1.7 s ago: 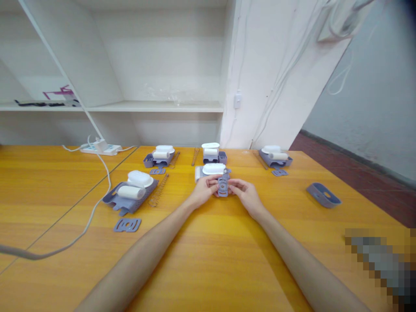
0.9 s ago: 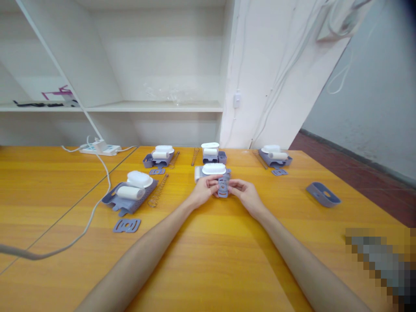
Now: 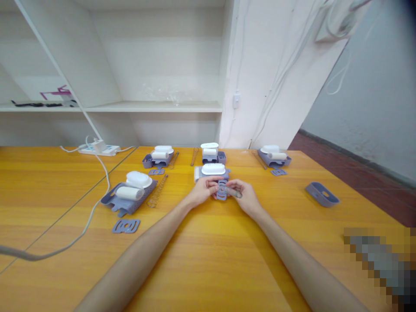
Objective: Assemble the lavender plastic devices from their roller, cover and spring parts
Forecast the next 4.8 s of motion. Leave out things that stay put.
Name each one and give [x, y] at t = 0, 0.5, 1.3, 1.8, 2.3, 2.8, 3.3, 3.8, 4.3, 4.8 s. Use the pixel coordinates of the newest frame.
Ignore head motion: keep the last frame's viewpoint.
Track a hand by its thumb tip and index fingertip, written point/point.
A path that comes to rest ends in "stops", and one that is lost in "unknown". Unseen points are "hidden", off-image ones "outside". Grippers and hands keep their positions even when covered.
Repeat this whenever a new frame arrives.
lavender slotted plate: [222, 190] [221, 187] [223, 183] [222, 183] [259, 156] [279, 158] [289, 165] [236, 160] [254, 157] [254, 159]
metal coil spring: [234, 192] [235, 187] [245, 173] [241, 177] [262, 171] [255, 171] [248, 171] [241, 172] [248, 170] [246, 172]
lavender oval end cap: [322, 194] [322, 194] [322, 194] [322, 194] [322, 194] [322, 194] [321, 193] [243, 186] [229, 193] [228, 194]
left hand: [224, 188]/[225, 178] [223, 185]/[222, 177] [230, 192]/[226, 179] [226, 186]/[225, 181] [223, 181]/[223, 179] [224, 183]/[223, 181] [224, 183]/[223, 180] [225, 188]/[224, 181] [229, 199]/[230, 191] [230, 200]/[230, 189]
right hand: [226, 189]/[226, 186] [224, 191]/[222, 183] [230, 183]/[226, 182] [240, 183]/[236, 176] [256, 175]/[258, 166] [278, 174]/[281, 173] [288, 181]/[292, 182] [240, 181]/[239, 178] [240, 180]/[237, 175] [236, 182]/[241, 171]

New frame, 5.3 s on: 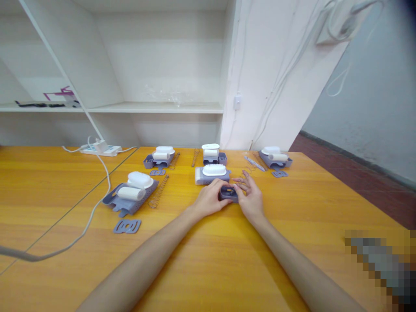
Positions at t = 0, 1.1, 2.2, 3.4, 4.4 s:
lavender slotted plate: [254, 163] [239, 169] [238, 170] [221, 158] [237, 165]
metal coil spring: [244, 176] [234, 181] [234, 181] [226, 171] [251, 172]
lavender oval end cap: [229, 194] [230, 194] [230, 194] [230, 185] [269, 182]
left hand: [232, 201]/[232, 188] [231, 200]/[229, 183] [231, 201]/[229, 182] [231, 193]/[221, 176] [217, 185]/[203, 165]
right hand: [235, 185]/[242, 171] [233, 189]/[231, 177] [231, 189]/[229, 181] [231, 187]/[230, 178] [274, 176]/[268, 176]

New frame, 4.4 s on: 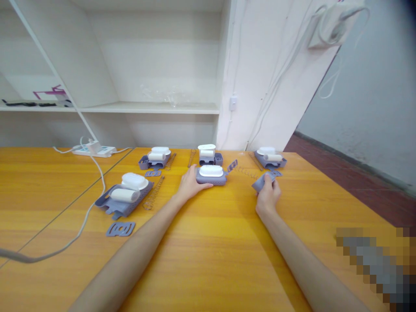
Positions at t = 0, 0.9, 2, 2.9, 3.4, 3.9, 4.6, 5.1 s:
lavender oval end cap: [263, 182] [256, 182] [243, 185] stops
lavender housing with white oval cover: [211, 175] [207, 170] [218, 180] [218, 180] [220, 182] [220, 184] stops
left hand: [212, 185]/[199, 165] [207, 181]/[194, 164] [216, 193]/[207, 168] [216, 193]/[207, 167] [217, 195]/[209, 168] [217, 197]/[210, 168] stops
right hand: [268, 176]/[263, 176] [261, 174]/[257, 177] [243, 176]/[240, 176] [243, 175]/[241, 177] [238, 179]/[240, 173] [237, 179]/[240, 173] [237, 179]/[240, 176] [237, 178]/[238, 178]

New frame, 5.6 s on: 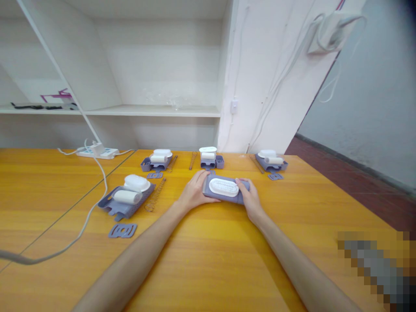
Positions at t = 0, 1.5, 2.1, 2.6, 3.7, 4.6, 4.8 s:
lavender housing with white oval cover: [224, 190] [219, 192] [217, 193] [228, 188] [290, 194] [303, 203] [303, 203]
left hand: [219, 202]/[212, 173] [219, 208]/[215, 180] [220, 208]/[217, 181] [221, 205]/[218, 181] [220, 203]/[215, 186] [214, 191]/[213, 189] [212, 190]/[210, 191]
right hand: [238, 181]/[238, 181] [224, 196]/[221, 182] [220, 202]/[218, 183] [230, 193]/[231, 182] [280, 190]/[282, 185] [280, 182]/[286, 183] [257, 185]/[259, 189]

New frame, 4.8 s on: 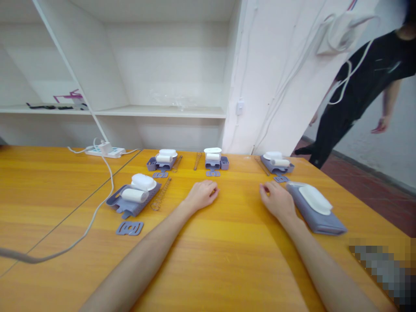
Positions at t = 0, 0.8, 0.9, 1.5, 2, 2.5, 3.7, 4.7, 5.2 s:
white oval cover: [274, 155] [274, 155] [274, 155] [274, 155] [274, 155] [267, 155] [268, 156] [247, 166] [241, 178]
right hand: [263, 187]/[265, 191] [253, 193]/[257, 200] [253, 193]/[257, 200] [264, 170]/[266, 172] [267, 156]/[276, 153] [262, 157]/[271, 150] [263, 158]/[272, 153] [243, 169]/[246, 162] [236, 181]/[239, 173]

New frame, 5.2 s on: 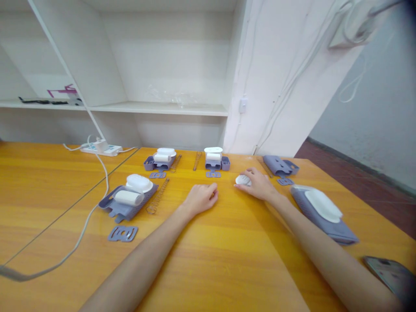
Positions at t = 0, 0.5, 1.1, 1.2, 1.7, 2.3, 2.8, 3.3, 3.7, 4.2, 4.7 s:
lavender plastic housing: [276, 165] [274, 164] [275, 164] [275, 164] [255, 157] [229, 190] [225, 195] [225, 193] [223, 190] [221, 192] [220, 191]
left hand: [217, 193]/[215, 193] [217, 193]/[215, 193] [217, 194]/[215, 193] [217, 193]/[215, 193] [219, 191]/[215, 189] [222, 186]/[216, 189] [215, 183]/[217, 184] [220, 203]/[221, 186] [211, 198]/[218, 182] [222, 200]/[216, 183] [222, 200]/[216, 183]
right hand: [238, 184]/[241, 174] [272, 166]/[279, 162] [271, 169]/[283, 165] [272, 169]/[283, 164] [255, 170]/[262, 158] [225, 209]/[227, 190] [225, 215]/[220, 200] [231, 203]/[230, 189] [234, 202]/[230, 191] [250, 188]/[253, 178] [252, 181]/[256, 176]

